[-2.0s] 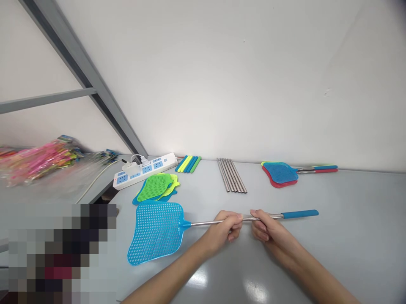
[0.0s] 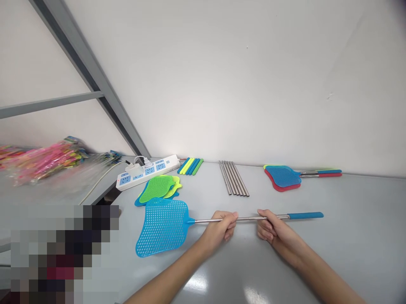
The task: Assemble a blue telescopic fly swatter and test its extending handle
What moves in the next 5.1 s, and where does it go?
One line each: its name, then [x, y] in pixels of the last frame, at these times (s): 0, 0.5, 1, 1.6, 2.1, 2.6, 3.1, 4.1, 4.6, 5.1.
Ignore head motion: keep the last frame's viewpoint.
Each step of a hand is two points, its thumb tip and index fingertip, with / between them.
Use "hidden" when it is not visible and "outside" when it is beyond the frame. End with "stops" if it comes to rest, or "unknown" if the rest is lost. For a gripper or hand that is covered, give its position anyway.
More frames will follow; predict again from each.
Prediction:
blue telescopic fly swatter: [213, 220] [213, 222] [211, 228] [205, 228] [204, 225] [202, 226] [203, 226] [204, 215] [205, 213] [206, 209]
left hand: [237, 214]/[228, 229] [238, 214]/[230, 231] [243, 222]/[243, 224] [248, 228]/[252, 223] [247, 227]/[252, 226] [242, 221]/[238, 245] [247, 225]/[248, 247] [238, 215]/[229, 228] [234, 212]/[225, 223] [228, 207]/[219, 217]
right hand: [261, 210]/[273, 228] [260, 209]/[273, 229] [260, 209]/[274, 232] [256, 215]/[268, 239] [255, 216]/[264, 239] [252, 219]/[260, 244] [249, 222]/[258, 246] [254, 216]/[265, 233] [256, 212]/[268, 229] [260, 209]/[270, 224]

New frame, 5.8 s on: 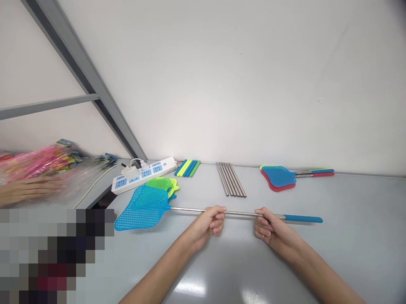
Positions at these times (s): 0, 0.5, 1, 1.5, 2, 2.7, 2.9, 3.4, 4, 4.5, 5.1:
blue telescopic fly swatter: [202, 211] [204, 210] [205, 211] [203, 210] [203, 212] [203, 212] [203, 212] [203, 211] [203, 211] [199, 214] [192, 217]
left hand: [225, 208]/[216, 219] [225, 205]/[217, 220] [225, 205]/[219, 222] [226, 205]/[218, 222] [227, 205]/[218, 223] [227, 204]/[219, 223] [228, 204]/[220, 223] [231, 207]/[221, 224] [234, 210]/[227, 223] [236, 214]/[229, 226] [238, 217]/[231, 231]
right hand: [258, 209]/[268, 224] [258, 209]/[267, 225] [258, 209]/[267, 224] [258, 209]/[266, 224] [259, 210]/[267, 225] [258, 209]/[267, 226] [259, 208]/[267, 226] [259, 208]/[268, 227] [258, 208]/[268, 226] [256, 210]/[265, 229] [254, 212]/[261, 231]

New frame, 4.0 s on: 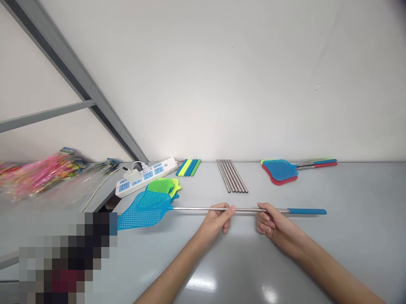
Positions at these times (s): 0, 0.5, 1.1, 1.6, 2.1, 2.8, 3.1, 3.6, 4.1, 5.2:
blue telescopic fly swatter: [205, 209] [202, 212] [195, 216] [192, 217] [191, 216] [190, 212] [191, 211] [191, 210] [189, 209] [189, 207]
left hand: [235, 206]/[229, 219] [237, 210]/[232, 222] [240, 212]/[234, 227] [244, 217]/[238, 238] [238, 217]/[229, 230] unknown
right hand: [260, 203]/[270, 220] [258, 205]/[267, 223] [255, 206]/[264, 226] [250, 214]/[256, 237] [249, 213]/[261, 233] [253, 211]/[264, 226] [254, 211]/[263, 226] [254, 210]/[264, 226] [254, 209]/[264, 225] [258, 206]/[271, 222]

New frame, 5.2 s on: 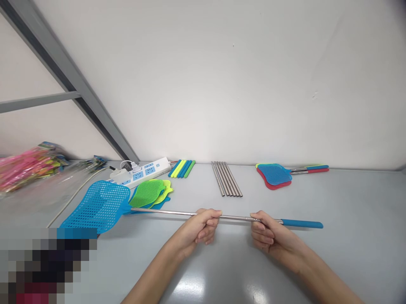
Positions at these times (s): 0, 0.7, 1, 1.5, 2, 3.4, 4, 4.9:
blue telescopic fly swatter: [180, 213] [179, 210] [177, 213] [182, 211] [185, 207] [176, 204] [177, 202] [183, 201]
left hand: [220, 212]/[207, 226] [213, 207]/[199, 222] [218, 208]/[209, 229] [228, 208]/[222, 226] [254, 206]/[247, 227] [242, 204]/[230, 218] [236, 201]/[223, 214] [232, 198]/[219, 211]
right hand: [252, 213]/[266, 230] [255, 209]/[266, 225] [257, 209]/[268, 226] [255, 210]/[264, 228] [256, 205]/[262, 226] [258, 206]/[271, 217] [262, 203]/[275, 213] [266, 202]/[280, 213]

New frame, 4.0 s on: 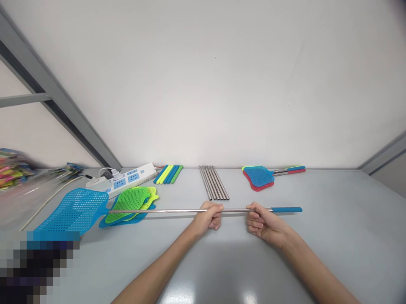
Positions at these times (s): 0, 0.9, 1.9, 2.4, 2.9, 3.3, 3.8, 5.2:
blue telescopic fly swatter: [162, 211] [169, 209] [172, 209] [172, 212] [177, 207] [177, 204] stops
left hand: [223, 205]/[211, 220] [219, 203]/[207, 217] [218, 202]/[206, 216] [221, 203]/[209, 218] [219, 201]/[205, 214] [215, 199]/[201, 211] [212, 200]/[198, 211] [208, 199]/[194, 210]
right hand: [248, 206]/[260, 215] [251, 204]/[264, 214] [256, 202]/[270, 212] [258, 200]/[272, 210] [261, 200]/[274, 211] [263, 199]/[276, 210] [264, 199]/[276, 209] [265, 198]/[279, 208]

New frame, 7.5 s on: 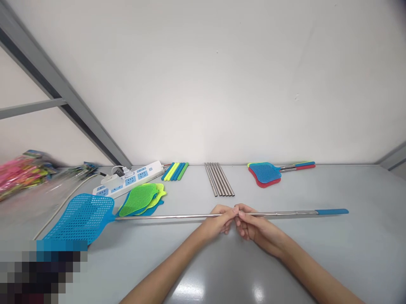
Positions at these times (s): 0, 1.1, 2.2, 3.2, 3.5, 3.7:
blue telescopic fly swatter: [187, 216] [224, 195] [245, 202] [249, 208] [245, 208] [244, 208]
left hand: [236, 207]/[230, 226] [215, 191]/[210, 208] [225, 200]/[224, 220] [226, 204]/[221, 219] [226, 202]/[224, 221] [224, 202]/[225, 219]
right hand: [242, 212]/[237, 214] [273, 188]/[271, 189] [259, 195]/[253, 200] [252, 202]/[242, 205] stops

